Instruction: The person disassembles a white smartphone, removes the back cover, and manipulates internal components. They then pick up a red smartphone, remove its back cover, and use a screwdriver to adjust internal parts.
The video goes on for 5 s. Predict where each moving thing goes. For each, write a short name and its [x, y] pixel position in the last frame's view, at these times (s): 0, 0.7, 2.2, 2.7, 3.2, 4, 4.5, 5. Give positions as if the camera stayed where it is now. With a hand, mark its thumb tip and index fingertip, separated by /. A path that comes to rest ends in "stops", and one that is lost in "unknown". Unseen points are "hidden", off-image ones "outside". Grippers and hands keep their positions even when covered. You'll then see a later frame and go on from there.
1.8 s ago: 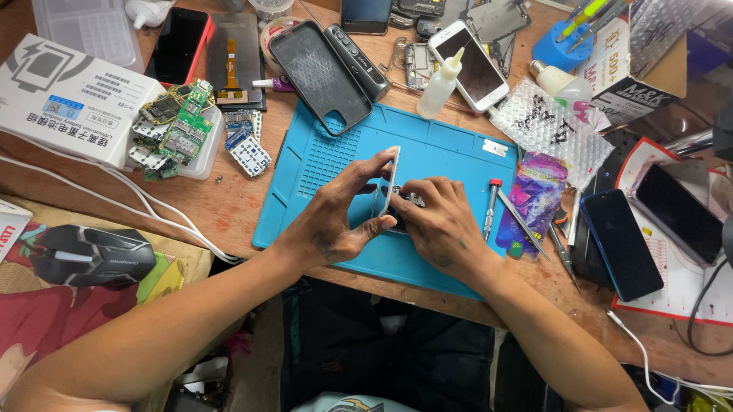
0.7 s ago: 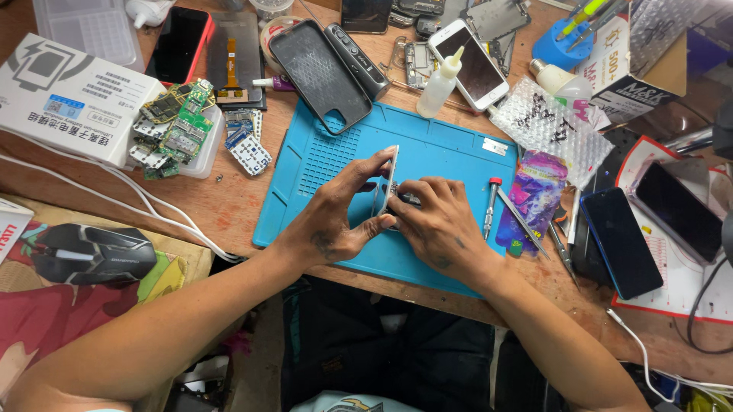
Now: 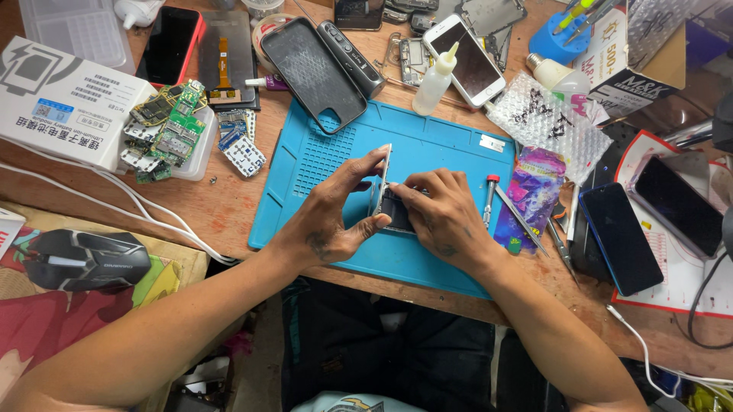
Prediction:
white smartphone: [394, 208] [393, 207] [392, 208] [391, 208] [390, 207] [392, 206] [396, 205] [416, 210]
right hand: [406, 209]/[391, 187] [404, 213]/[389, 186] [401, 214]/[387, 188] [398, 213]/[389, 190] [396, 213]/[387, 190] [398, 216]/[382, 191] [399, 218]/[380, 193] [406, 226]/[439, 150]

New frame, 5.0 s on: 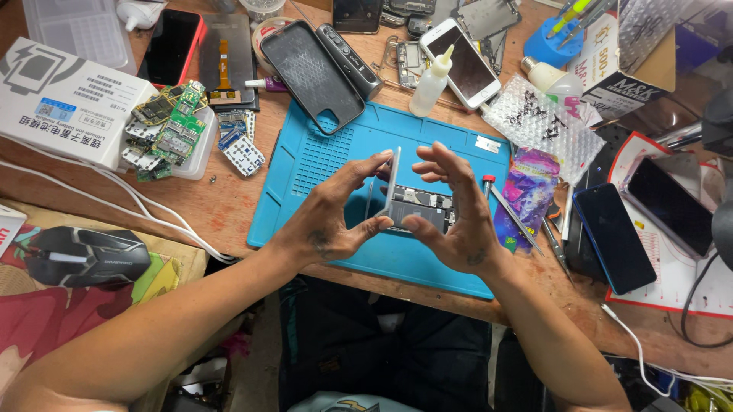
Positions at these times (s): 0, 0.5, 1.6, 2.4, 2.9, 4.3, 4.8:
white smartphone: [415, 208] [413, 198] [410, 213] [406, 202] [401, 204] stops
left hand: [397, 229]/[390, 151] [372, 239]/[386, 171] [374, 238]/[381, 182] [375, 221]/[363, 151] [356, 200]/[369, 176] [360, 203]/[371, 176] [361, 203]/[371, 178]
right hand: [405, 224]/[437, 149] [412, 229]/[440, 149] [430, 250]/[435, 192] [425, 235]/[433, 183] [427, 234]/[427, 178] [419, 240]/[422, 181] [414, 241]/[421, 182]

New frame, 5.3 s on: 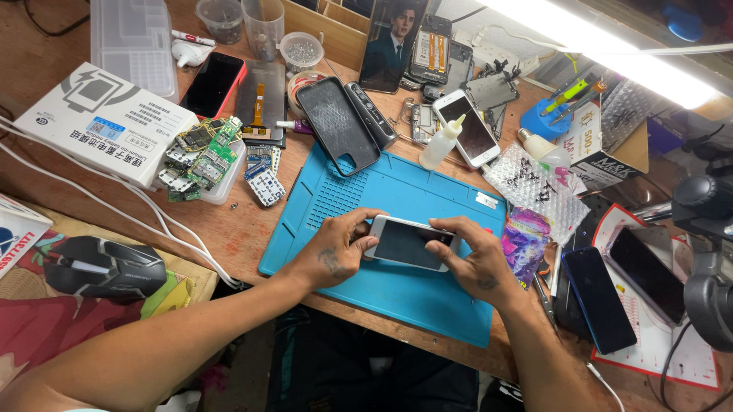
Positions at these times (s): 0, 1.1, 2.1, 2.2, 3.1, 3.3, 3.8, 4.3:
white smartphone: [411, 244] [407, 254] [402, 257] [403, 257] [402, 259] [404, 257] [405, 258] [411, 262]
left hand: [374, 242]/[387, 223] [389, 250]/[392, 248] [397, 262]/[397, 256] [397, 262]/[396, 256] [397, 262]/[396, 260] [397, 262]/[395, 259] [389, 257]/[387, 251] [402, 266]/[398, 262]
right hand: [426, 249]/[428, 224] [414, 260]/[414, 248] [407, 264]/[410, 254] [408, 263]/[410, 254] [408, 266]/[408, 256] [406, 265]/[409, 255] [437, 268]/[434, 254] [428, 272]/[426, 259]

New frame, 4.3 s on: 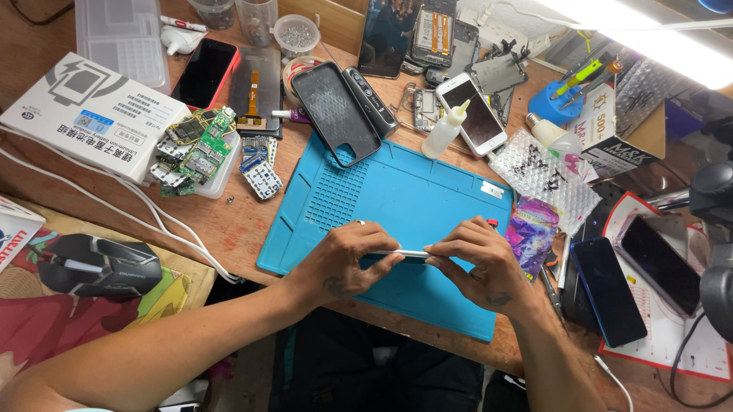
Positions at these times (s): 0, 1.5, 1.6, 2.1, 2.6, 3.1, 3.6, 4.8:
white smartphone: [410, 255] [389, 245] [392, 250] [406, 233] [411, 246] [401, 258] [401, 259] [411, 234]
left hand: [401, 260]/[396, 256] [386, 222]/[385, 223] [381, 225]/[382, 224] [385, 258]/[408, 225] [389, 259]/[407, 241] [398, 269]/[411, 245] [401, 268]/[411, 249] [394, 251]/[397, 239]
right hand: [428, 266]/[425, 252] [432, 243]/[422, 215] [437, 239]/[427, 208] [455, 222]/[443, 205] [440, 237]/[443, 226] [409, 266]/[407, 250] [408, 267]/[408, 253] [450, 243]/[455, 226]

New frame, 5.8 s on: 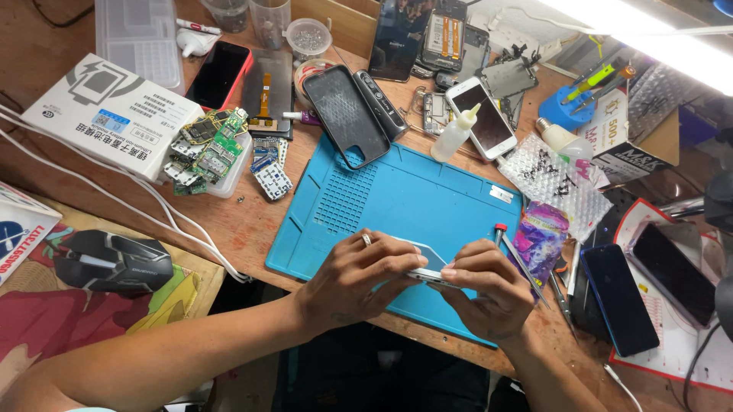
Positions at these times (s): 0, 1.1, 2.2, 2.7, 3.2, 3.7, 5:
white smartphone: [428, 265] [425, 264] [429, 255] [430, 249] [443, 224] [417, 236] [607, 200]
left hand: [417, 284]/[419, 263] [417, 284]/[423, 280] [408, 265]/[409, 248] [412, 262]/[415, 246] [389, 262]/[421, 241] [406, 251]/[397, 230] [403, 249]/[404, 247]
right hand: [432, 286]/[446, 274] [420, 298]/[434, 278] [441, 278]/[452, 263] [447, 256]/[442, 236] [483, 250]/[467, 230] [436, 255]/[436, 213] [585, 229]/[634, 190]

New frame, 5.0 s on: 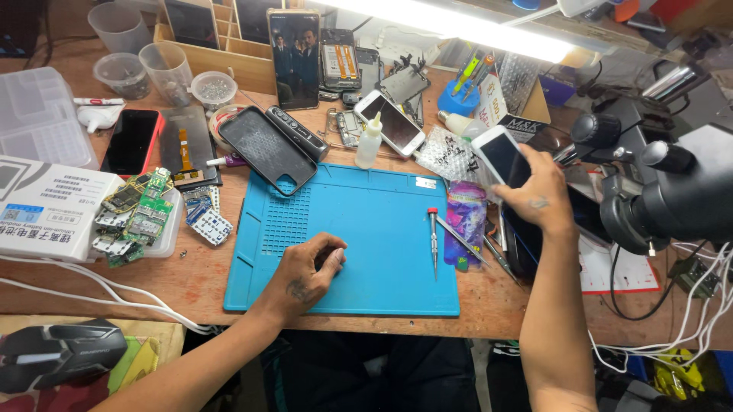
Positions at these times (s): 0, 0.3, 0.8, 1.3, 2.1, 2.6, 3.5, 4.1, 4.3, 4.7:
white smartphone: [504, 160] [515, 161] [478, 160] [472, 164] [487, 156] [481, 158] [490, 158] [472, 138] [443, 108] [415, 93]
bubble wrap sheet with black marks: [454, 157] [454, 157] [454, 157] [437, 144] [450, 145] [443, 150] [452, 150] [440, 161] stops
right hand: [495, 189]/[522, 146] [500, 185]/[537, 153] [470, 187]/[491, 144] [460, 190]/[488, 153] [468, 175]/[508, 144] [464, 181]/[502, 144] [472, 177]/[509, 149] [454, 160]/[492, 122] [428, 131]/[457, 101] [405, 111]/[427, 92]

